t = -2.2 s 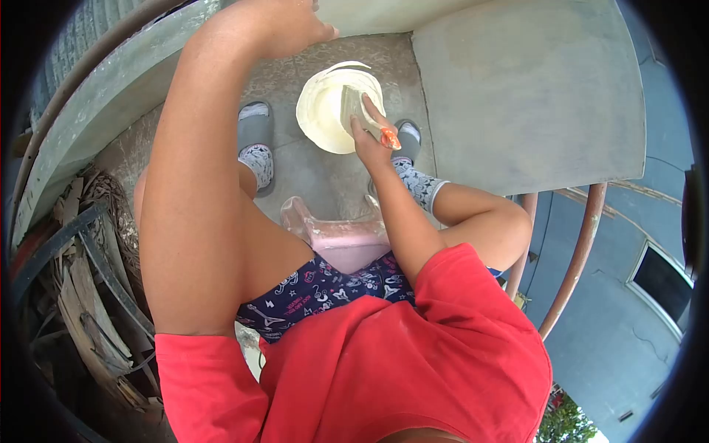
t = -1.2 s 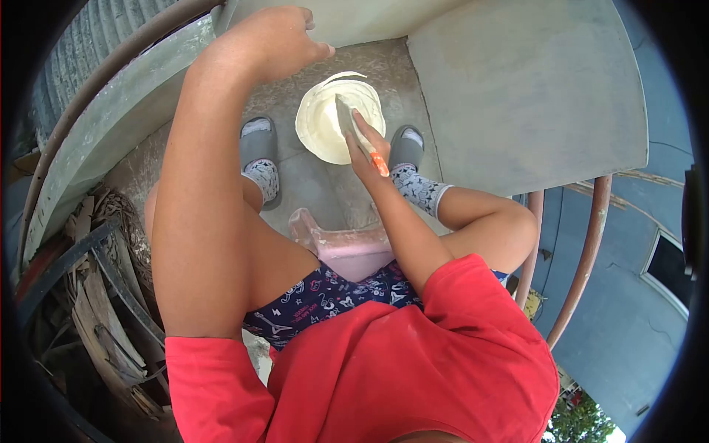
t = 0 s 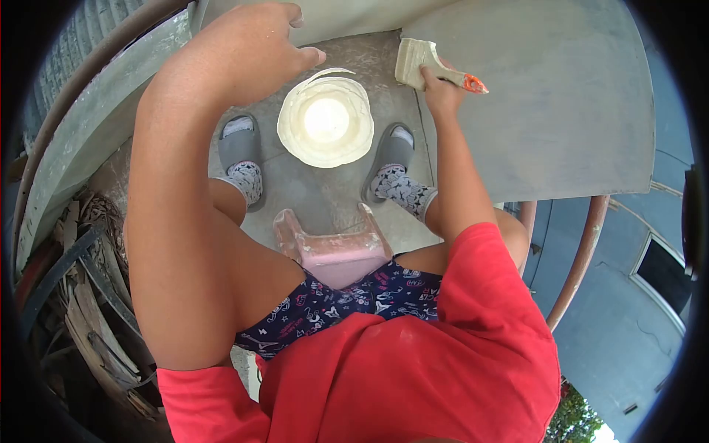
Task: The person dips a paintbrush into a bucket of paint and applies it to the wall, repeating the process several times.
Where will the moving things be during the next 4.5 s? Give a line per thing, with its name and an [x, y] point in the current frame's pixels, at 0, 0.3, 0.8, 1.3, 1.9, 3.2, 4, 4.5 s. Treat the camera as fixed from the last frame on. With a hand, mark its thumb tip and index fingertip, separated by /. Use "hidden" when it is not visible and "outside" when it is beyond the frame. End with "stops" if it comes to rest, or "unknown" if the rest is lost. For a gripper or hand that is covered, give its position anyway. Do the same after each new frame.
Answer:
paintbrush with orange-tipped handle: [434, 69] [449, 22] [445, 22] [443, 24] [435, 34] [451, 31] [423, 26] [543, 26]
left hand: [314, 51]/[287, 16] [298, 56]/[276, 30] [282, 74]/[266, 46] [287, 75]/[271, 43] [288, 75]/[275, 43] [269, 84]/[264, 44] [280, 83]/[270, 49] [289, 77]/[279, 40]
right hand: [422, 66]/[432, 59] [437, 26]/[444, 19] [443, 25]/[446, 26] [440, 28]/[442, 27] [433, 39]/[437, 41] [437, 30]/[439, 34] [419, 34]/[422, 35] [528, 15]/[535, 13]

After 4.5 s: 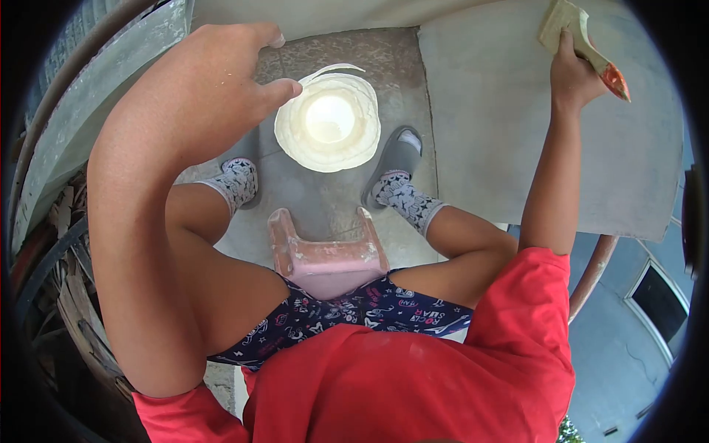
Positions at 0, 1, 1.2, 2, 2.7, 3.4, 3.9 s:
paintbrush with orange-tipped handle: [582, 44] [434, 66] [478, 59] [464, 38] [444, 31] [437, 77] [517, 70]
left hand: [275, 80]/[267, 33] [278, 83]/[267, 44] [290, 77]/[280, 35] [270, 86]/[261, 43] [291, 90]/[282, 47] [298, 85]/[284, 46] [315, 79]/[296, 37]
right hand: [567, 30]/[573, 29] [434, 67]/[436, 52] [471, 61]/[475, 43] [455, 36]/[463, 20] [438, 31]/[443, 19] [439, 79]/[442, 64] [511, 70]/[514, 52]

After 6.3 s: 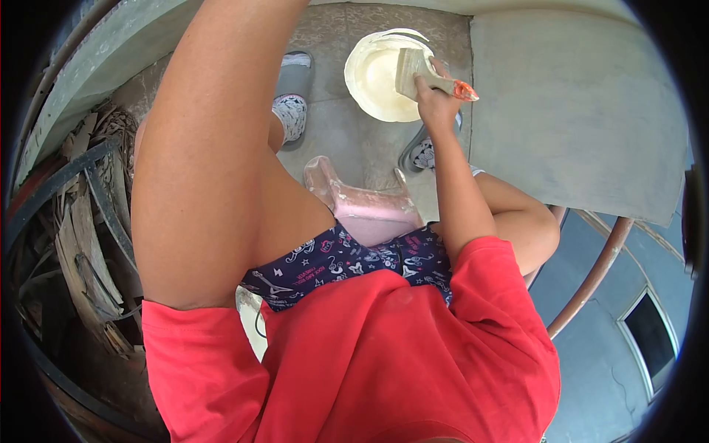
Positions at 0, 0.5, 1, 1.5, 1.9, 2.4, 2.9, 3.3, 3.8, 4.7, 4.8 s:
paintbrush with orange-tipped handle: hidden hidden hidden [461, 106] [568, 102] [558, 97] [543, 86] [518, 73] [542, 51] [574, 88] [608, 101]

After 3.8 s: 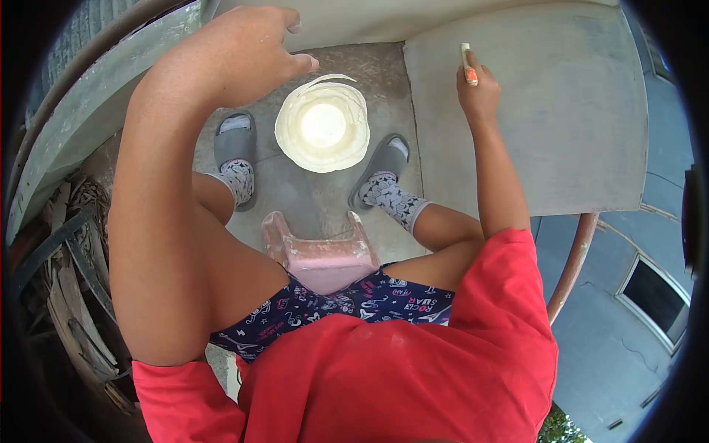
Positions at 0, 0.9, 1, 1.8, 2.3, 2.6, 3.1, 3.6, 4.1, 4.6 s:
paintbrush with orange-tipped handle: [469, 65] [508, 95] [546, 99] [492, 40] [523, 43] [483, 106] [536, 93] [535, 84] [612, 66] [590, 70]
left hand: [301, 56]/[283, 21] [280, 65]/[262, 29] [287, 59]/[268, 24] [297, 66]/[282, 32] [289, 63]/[271, 33] [299, 59]/[283, 24] [305, 62]/[286, 21] [303, 68]/[284, 26] [276, 64]/[257, 25] [283, 65]/[264, 26]
right hand: [465, 68]/[467, 51] [503, 102]/[507, 83] [528, 98]/[538, 82] [480, 43]/[482, 28] [506, 43]/[514, 29] [489, 105]/[492, 86] [532, 92]/[539, 79] [529, 86]/[532, 70] [606, 73]/[605, 57] [581, 75]/[581, 65]

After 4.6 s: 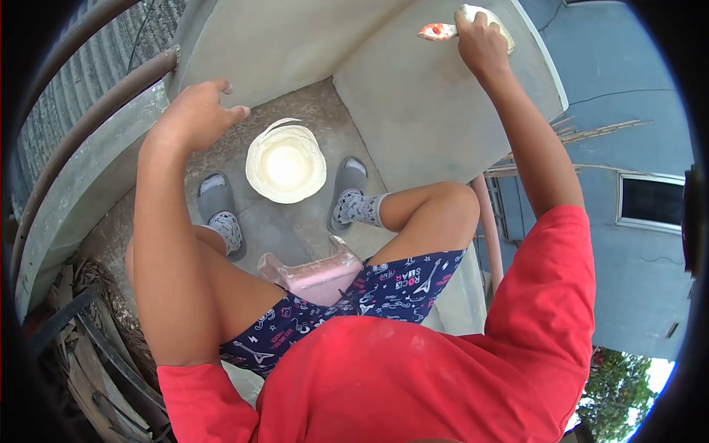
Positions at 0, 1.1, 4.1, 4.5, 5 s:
paintbrush with orange-tipped handle: [465, 28] [469, 75] [298, 169] stops
left hand: [240, 111]/[220, 90] [238, 114]/[220, 90] [242, 117]/[225, 113] [246, 122]/[227, 116] [254, 118]/[233, 97]
right hand: [459, 36]/[457, 28] [455, 74]/[455, 57] [290, 170]/[294, 156] [290, 176]/[292, 159] [290, 176]/[292, 158]

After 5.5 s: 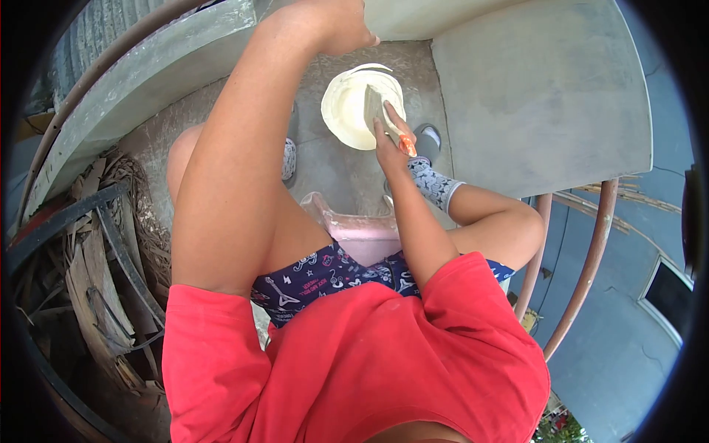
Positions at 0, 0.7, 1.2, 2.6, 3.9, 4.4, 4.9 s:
paintbrush with orange-tipped handle: [387, 120] [382, 127] [377, 129] [621, 128] [644, 98] [637, 64] [628, 46]
left hand: [367, 38]/[344, 19] [364, 37]/[341, 15] [363, 38]/[340, 16] [375, 34]/[355, 3] [366, 32]/[348, 4] stops
right hand: [374, 120]/[382, 102] [373, 127]/[381, 110] [369, 131]/[375, 112] [604, 116]/[614, 103] [628, 84]/[637, 73] [623, 56]/[626, 49] [621, 46]/[624, 37]

